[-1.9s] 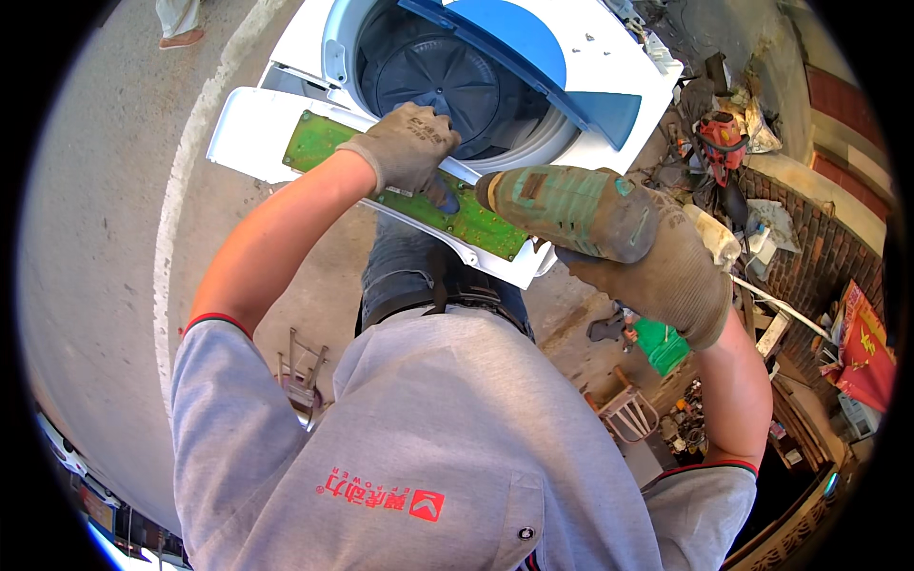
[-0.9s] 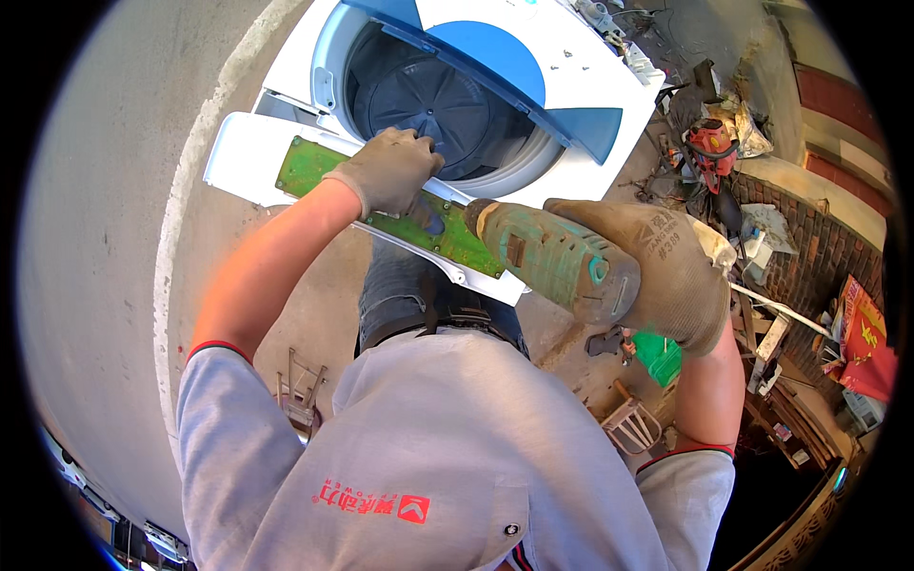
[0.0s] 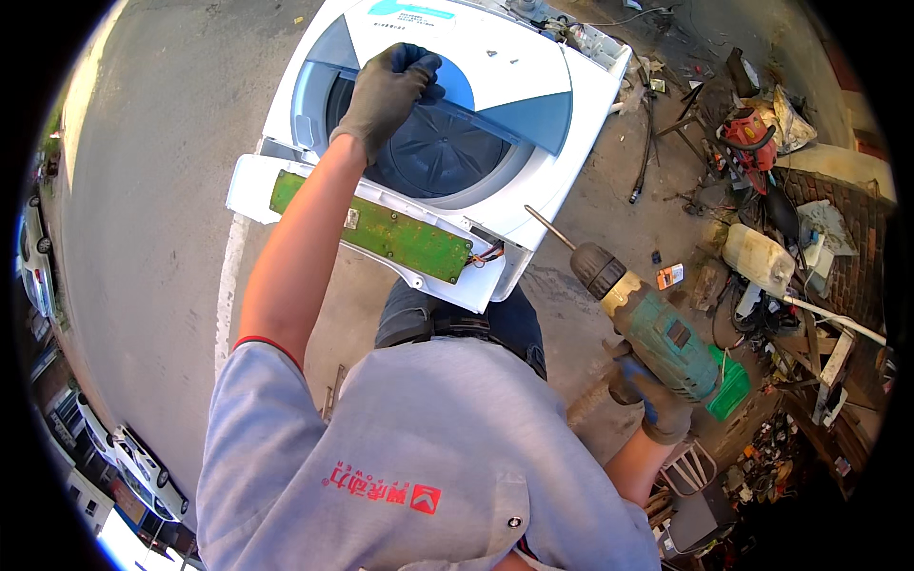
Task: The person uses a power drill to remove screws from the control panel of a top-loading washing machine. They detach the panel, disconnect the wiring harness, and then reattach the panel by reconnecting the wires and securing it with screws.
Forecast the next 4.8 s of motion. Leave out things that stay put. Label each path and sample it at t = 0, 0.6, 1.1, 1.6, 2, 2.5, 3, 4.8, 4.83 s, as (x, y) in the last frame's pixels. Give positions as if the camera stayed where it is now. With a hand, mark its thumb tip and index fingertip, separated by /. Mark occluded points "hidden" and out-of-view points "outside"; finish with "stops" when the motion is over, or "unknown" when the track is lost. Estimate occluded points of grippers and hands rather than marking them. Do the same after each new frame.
green cordless drill: (654, 328) (549, 347) (486, 377) (453, 367) (438, 349) (399, 319) (380, 292) (466, 327) (507, 340)
white control panel with green circuit board: (368, 233) (368, 233) (368, 233) (368, 233) (368, 233) (368, 233) (370, 210) stops
small metal screw: hidden hidden (364, 268) (365, 264) (374, 264) (370, 241) hidden hidden hidden
left hand: (433, 70)/(436, 68) (374, 299)/(390, 299) (346, 260)/(366, 267) (350, 254)/(372, 256) (361, 256)/(383, 257) (364, 251)/(389, 239) (347, 227)/(364, 237) (357, 149)/(355, 147) (388, 133)/(387, 124)
right hand: (623, 374)/(647, 341) (532, 397)/(548, 344) (462, 423)/(479, 371) (434, 417)/(451, 358) (416, 408)/(436, 345) (387, 368)/(396, 312) (379, 335)/(384, 265) (466, 388)/(483, 283) (488, 393)/(513, 301)

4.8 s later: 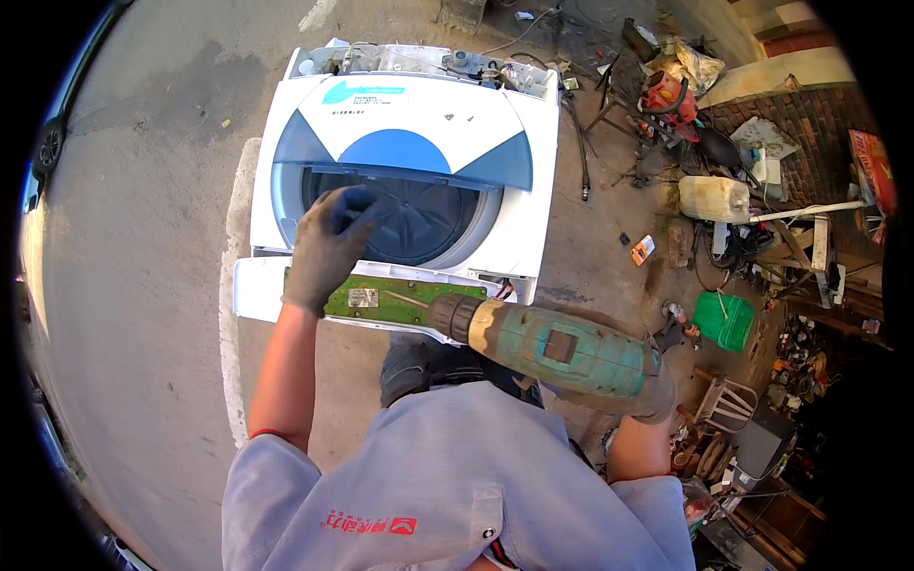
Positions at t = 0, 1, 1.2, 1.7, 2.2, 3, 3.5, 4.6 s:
green cordless drill: (554, 347) (613, 365) (552, 374) (491, 373) (444, 346) (394, 294) (375, 267) (643, 282)
small metal screw: (470, 118) hidden hidden (310, 339) (330, 292) (318, 281) hidden hidden
left hand: (377, 213)/(370, 205) (441, 350)/(449, 337) (392, 351)/(404, 338) (327, 327)/(350, 320) (355, 283)/(372, 277) (362, 285)/(371, 264) (373, 288)/(378, 266) (422, 210)/(423, 195)
right hand: (557, 393)/(546, 316) (595, 404)/(601, 372) (547, 420)/(549, 373) (491, 428)/(493, 369) (448, 399)/(451, 344) (405, 338)/(393, 276) (386, 315)/(382, 256) (610, 342)/(624, 283)

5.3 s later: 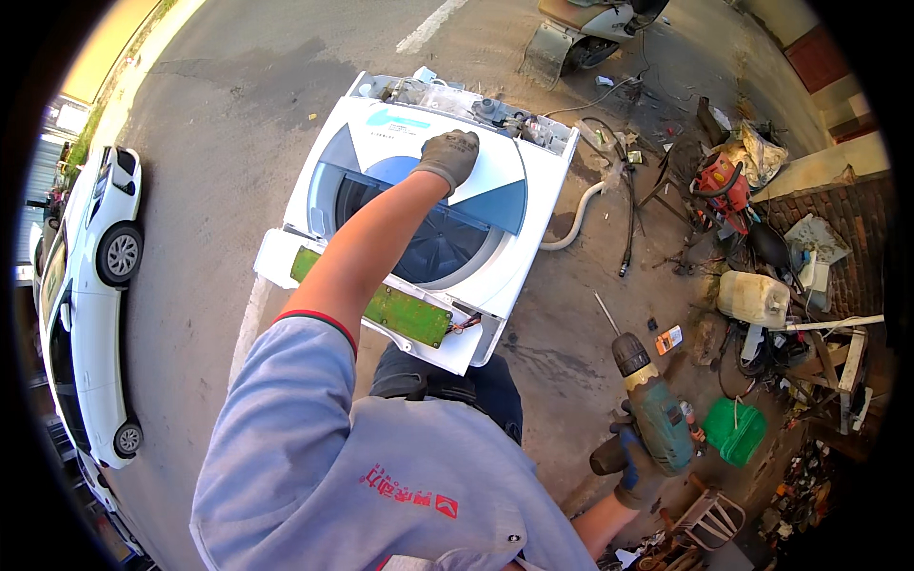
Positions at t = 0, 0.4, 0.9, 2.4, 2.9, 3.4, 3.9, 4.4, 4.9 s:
green cordless drill: (654, 414) (613, 413) (408, 394) (319, 381) (316, 365) (304, 334) (285, 305) (280, 295) (279, 293)
white control panel with green circuit board: (383, 304) (383, 304) (383, 304) (383, 304) (383, 304) (383, 304) (383, 304) (360, 277) (352, 278)
small metal screw: hidden (421, 255) (318, 319) (322, 305) (322, 295) (328, 288) hidden hidden hidden
left hand: (463, 154)/(463, 145) (409, 255)/(419, 244) (311, 317)/(320, 310) (314, 299)/(329, 298) (314, 294)/(329, 290) (323, 293)/(338, 285) (310, 306)/(322, 306) (301, 286)/(313, 283) (301, 286)/(313, 284)
right hand: (625, 436)/(649, 405) (582, 439)/(604, 398) (382, 434)/(407, 384) (305, 400)/(337, 359) (303, 386)/(324, 346) (296, 364)/(309, 313) (277, 333)/(292, 282) (272, 322)/(286, 275) (273, 318)/(285, 270)

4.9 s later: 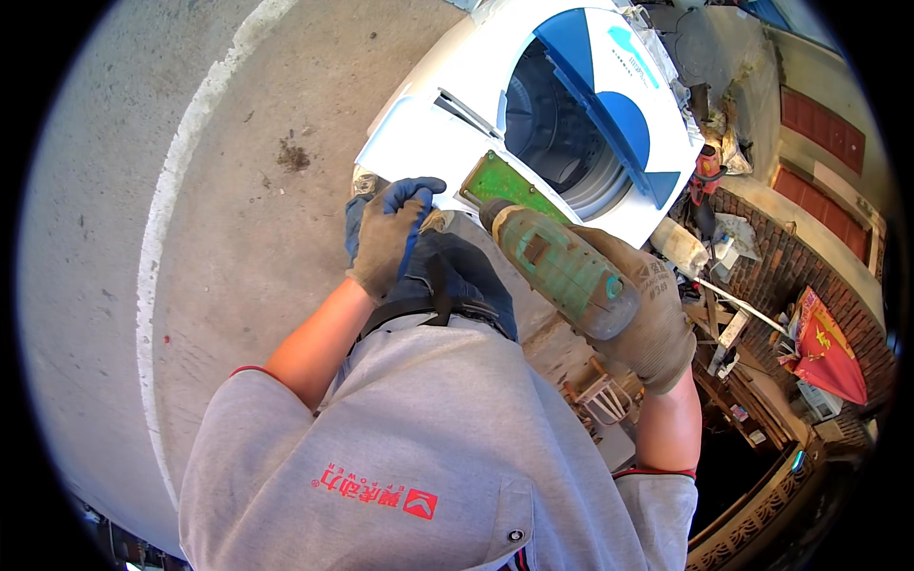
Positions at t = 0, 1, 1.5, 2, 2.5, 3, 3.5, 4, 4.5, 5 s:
green cordless drill: (561, 267) (640, 336) (614, 341) (601, 327) (613, 266) (621, 203) (618, 188) (613, 186) (759, 206) (678, 137)
white control panel with green circuit board: (483, 183) (524, 203) (524, 203) (524, 203) (524, 203) (524, 203) (496, 198) (497, 198) (510, 207) (489, 209)
small metal screw: hidden (475, 187) (485, 184) (486, 177) (489, 163) hidden hidden hidden hidden hidden
left hand: (424, 193)/(437, 188) (446, 173)/(472, 159) (466, 181)/(493, 168) (477, 186)/(499, 176) (484, 182)/(504, 164) (488, 184)/(511, 184) (400, 129)/(383, 111) (399, 128)/(381, 113) (381, 134)/(371, 99) (343, 126)/(352, 89)
right hand: (562, 308)/(573, 234) (588, 369)/(615, 329) (588, 351)/(602, 296) (579, 347)/(601, 294) (584, 314)/(606, 247) (604, 269)/(614, 205) (604, 251)/(611, 192) (606, 243)/(606, 177) (700, 220)/(733, 174) (654, 158)/(687, 137)

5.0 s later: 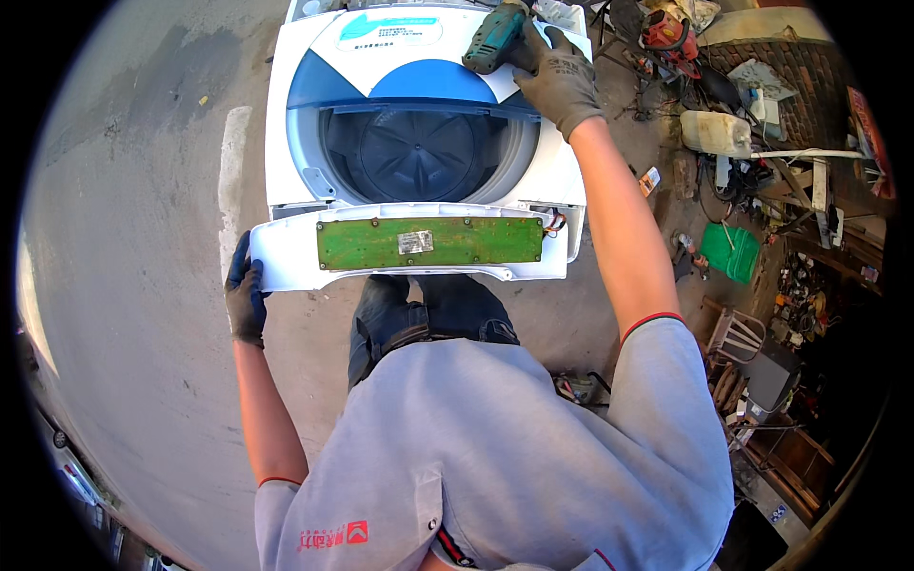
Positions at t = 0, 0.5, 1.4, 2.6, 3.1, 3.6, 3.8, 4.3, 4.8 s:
green cordless drill: (500, 39) (516, 53) stops
white control panel with green circuit board: (411, 244) (447, 246) (438, 223) (437, 233) (430, 230) (454, 218) (455, 220) (483, 216) (462, 232)
left hand: (255, 264)/(249, 237) (201, 278)/(213, 254) (220, 183)/(224, 213) (258, 213)/(250, 232) (267, 216)/(252, 222) (298, 217)/(249, 211) (299, 215)/(251, 209) (285, 211)/(260, 212) (287, 205)/(246, 200)
right hand: (526, 75)/(536, 24) (542, 271)/(562, 238) (546, 174)/(558, 162) (555, 228)/(586, 209) (533, 241)/(585, 224) (519, 236)/(585, 217) (524, 236)/(586, 215) (546, 232)/(558, 211) (548, 223)/(562, 208)

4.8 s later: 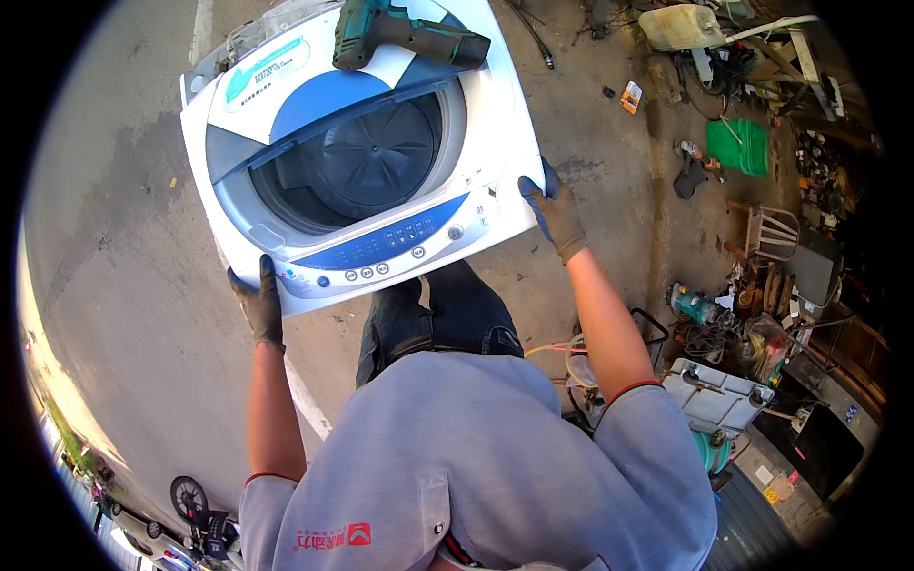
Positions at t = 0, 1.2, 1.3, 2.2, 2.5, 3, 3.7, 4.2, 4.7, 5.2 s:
green cordless drill: (393, 33) (393, 33) (393, 33) (393, 33) (393, 33) (393, 33) (373, 19) (657, 236) (637, 268) (604, 241)
small metal screw: hidden hidden hidden hidden hidden hidden hidden hidden (483, 221) (482, 180)
left hand: (264, 259)/(230, 266) (667, 201)/(669, 186) (668, 196)/(669, 181) (647, 136)/(647, 133) (646, 138)/(640, 138) (603, 179)/(596, 169) (389, 311)/(396, 297) (441, 233)/(460, 221) (466, 221)/(488, 214) (482, 190)/(492, 166)
right hand: (522, 184)/(535, 161) (614, 303)/(608, 305) (611, 306)/(606, 307) (649, 319)/(636, 322) (654, 293)/(643, 294) (665, 197)/(661, 192) (401, 41)/(403, 2) (642, 271)/(636, 233) (629, 307)/(627, 266) (607, 280)/(605, 241)

